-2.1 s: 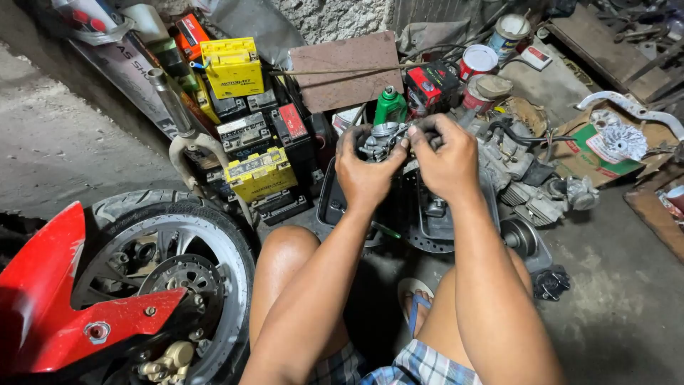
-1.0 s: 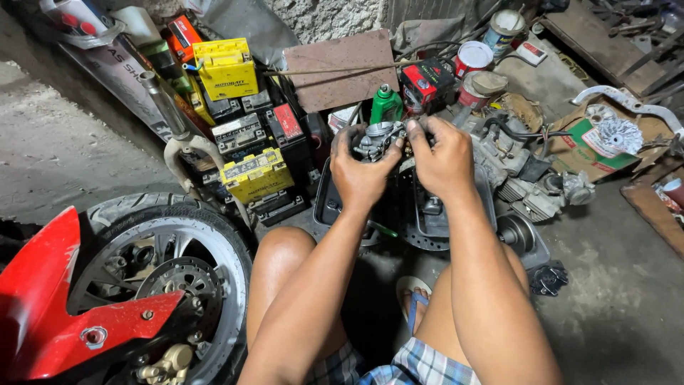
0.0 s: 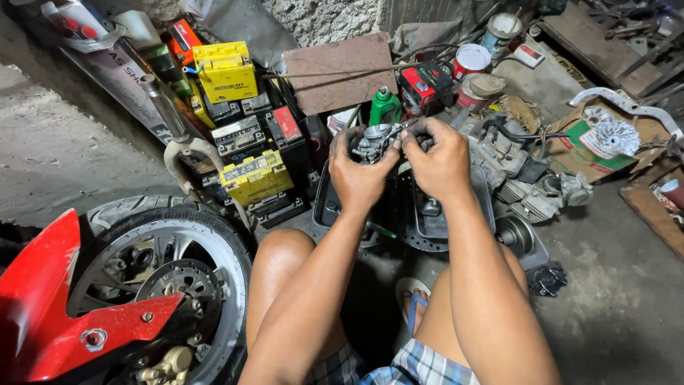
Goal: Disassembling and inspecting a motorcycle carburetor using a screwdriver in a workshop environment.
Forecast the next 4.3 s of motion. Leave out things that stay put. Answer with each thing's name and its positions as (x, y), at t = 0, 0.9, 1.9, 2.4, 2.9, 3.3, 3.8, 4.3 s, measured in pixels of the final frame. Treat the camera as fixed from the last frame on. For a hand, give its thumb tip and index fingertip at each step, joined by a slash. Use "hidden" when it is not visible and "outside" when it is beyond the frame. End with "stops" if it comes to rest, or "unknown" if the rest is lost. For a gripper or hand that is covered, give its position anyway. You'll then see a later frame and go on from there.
silver motorcycle carburetor: (377, 143) (380, 143) (378, 146) (368, 146) (367, 146) (373, 145) (397, 170) (398, 168)
black and red handled screwdriver: hidden hidden hidden hidden hidden (407, 147) (449, 122) (460, 120)
left hand: (398, 148)/(364, 134) (402, 147)/(367, 133) (364, 125)/(356, 134) (350, 120)/(359, 130) (349, 118)/(357, 125) (353, 116)/(368, 123) (389, 141)/(400, 154) (384, 140)/(398, 152)
right hand: (408, 138)/(410, 141) (411, 136)/(412, 142) (397, 146)/(397, 126) (387, 185)/(399, 175) (390, 175)/(402, 177) (407, 180)/(413, 154) (466, 108)/(471, 105) (500, 103)/(500, 103)

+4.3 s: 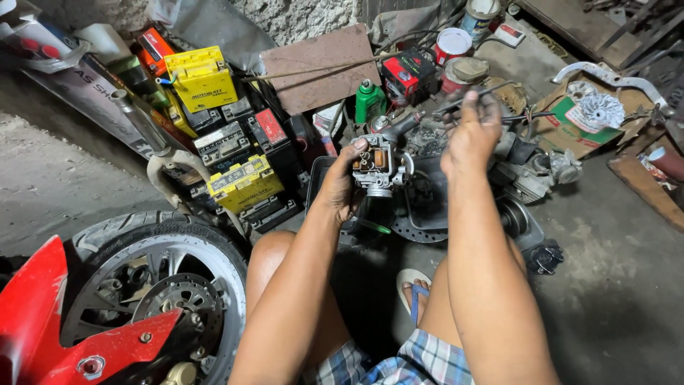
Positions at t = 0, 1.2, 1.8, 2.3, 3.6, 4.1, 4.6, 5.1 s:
silver motorcycle carburetor: (379, 166) (373, 166) (375, 169) (373, 172) (379, 172) (345, 148) (320, 133) (321, 134)
black and red handled screwdriver: (438, 111) (427, 108) (428, 114) (428, 113) (412, 118) (413, 108) (403, 142) (403, 144)
left hand: (362, 139)/(378, 149) (366, 141)/(373, 146) (372, 143)/(380, 148) (367, 139)/(378, 145) (373, 147)/(379, 152) (353, 139)/(333, 130) (340, 129)/(309, 123) (344, 130)/(310, 121)
right hand: (476, 91)/(477, 90) (465, 86)/(463, 89) (464, 92)/(465, 97) (456, 91)/(459, 100) (394, 127)/(402, 117) (415, 128)/(418, 106) (418, 162)/(415, 139) (420, 166)/(417, 142)

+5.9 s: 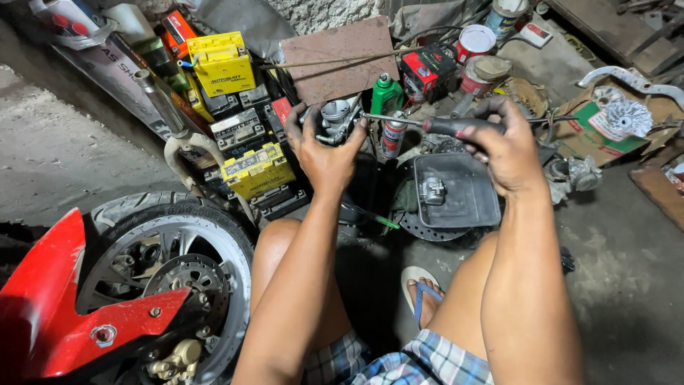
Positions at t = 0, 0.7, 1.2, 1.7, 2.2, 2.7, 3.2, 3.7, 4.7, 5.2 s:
silver motorcycle carburetor: (337, 121) (328, 122) (332, 123) (358, 128) (379, 137) (384, 137) (387, 137) (385, 139) (380, 136) (379, 135)
black and red handled screwdriver: (430, 125) (417, 131) (421, 141) (450, 163) (476, 172) (471, 175) (451, 189) stops
small adjustment screw with spring: hidden hidden hidden hidden hidden hidden hidden hidden (439, 157) (440, 140)
left hand: (366, 124)/(324, 107) (356, 121)/(312, 104) (361, 125)/(318, 106) (356, 114)/(339, 116) (363, 116)/(360, 129) (365, 117)/(368, 133) (366, 117)/(369, 133) (363, 117)/(367, 133) (353, 110)/(370, 126) (352, 107)/(368, 121)
right hand: (469, 124)/(476, 112) (461, 119)/(458, 129) (455, 130)/(451, 133) (441, 180)/(440, 159) (464, 182)/(478, 174) (462, 183)/(482, 176) (438, 204)/(443, 171) (440, 187)/(439, 169) (437, 159)/(436, 154) (443, 143)/(449, 130)

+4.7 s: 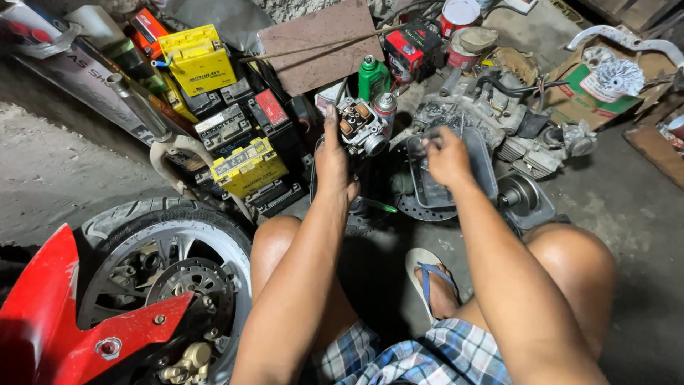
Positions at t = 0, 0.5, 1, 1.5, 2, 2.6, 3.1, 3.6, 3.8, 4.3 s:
silver motorcycle carburetor: (361, 127) (360, 127) (367, 132) (353, 121) (363, 121) (352, 126) (346, 123) (331, 116) (330, 118) (338, 125)
small adjustment screw with spring: (426, 142) (424, 125) (408, 117) (394, 108) hidden hidden hidden (393, 97) (389, 100) (377, 112)
left hand: (330, 104)/(351, 118) (329, 101)/(348, 113) (336, 108)/(342, 119) (375, 126)/(319, 109) (333, 120)/(316, 91) (334, 117)/(311, 115) (298, 102)/(305, 112) (286, 98)/(308, 103) (283, 99)/(307, 106) (289, 98)/(312, 105)
right hand: (424, 144)/(423, 139) (427, 128)/(432, 114) (415, 118)/(413, 109) (401, 114)/(403, 106) (401, 118)/(403, 105) (384, 132)/(384, 126) (374, 121)/(374, 121) (396, 105)/(399, 98) (396, 107)/(394, 100) (382, 118)/(386, 106)

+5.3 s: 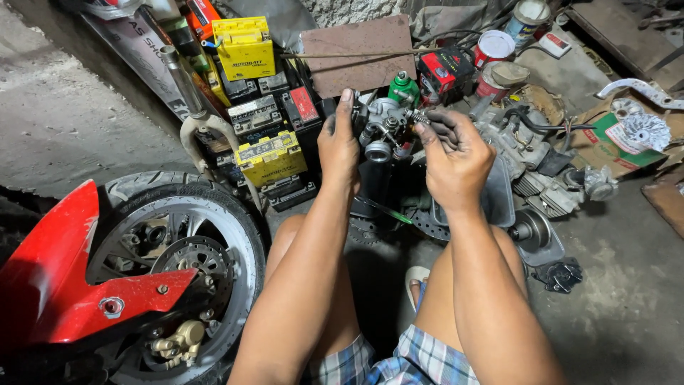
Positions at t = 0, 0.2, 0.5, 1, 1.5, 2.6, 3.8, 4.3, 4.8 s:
silver motorcycle carburetor: (384, 128) (387, 130) (391, 132) (389, 132) (388, 131) (387, 131) (395, 115) (385, 112) (387, 111)
small adjustment screw with spring: (420, 118) (419, 124) (426, 127) (426, 127) (421, 124) (412, 132) (428, 133) (413, 125) (413, 124)
left hand: (352, 90)/(350, 108) (354, 95)/(352, 106) (355, 99)/(357, 108) (354, 99)/(366, 111) (344, 97)/(361, 113) (366, 109)/(361, 110) (404, 123)/(360, 99) (394, 116)/(349, 100) (397, 114)/(348, 96)
right hand: (423, 123)/(430, 112) (428, 121)/(426, 124) (450, 115)/(431, 141) (451, 119)/(432, 150) (431, 118)/(425, 139) (420, 126)/(423, 137) (453, 114)/(423, 152) (425, 128)/(425, 128) (418, 128)/(419, 131)

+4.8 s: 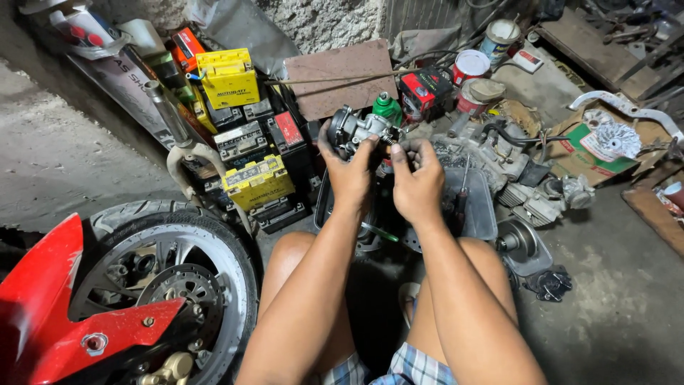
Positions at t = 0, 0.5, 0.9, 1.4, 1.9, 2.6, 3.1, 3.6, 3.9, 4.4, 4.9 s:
right hand: (394, 146)/(395, 149) (397, 144)/(395, 151) (408, 139)/(398, 155) (399, 137)/(395, 150) (400, 141)/(394, 156) (405, 142)/(398, 158) (400, 140)/(399, 152) (397, 143)/(402, 152) (408, 143)/(401, 162) (406, 141)/(398, 167) (450, 209)/(476, 209)

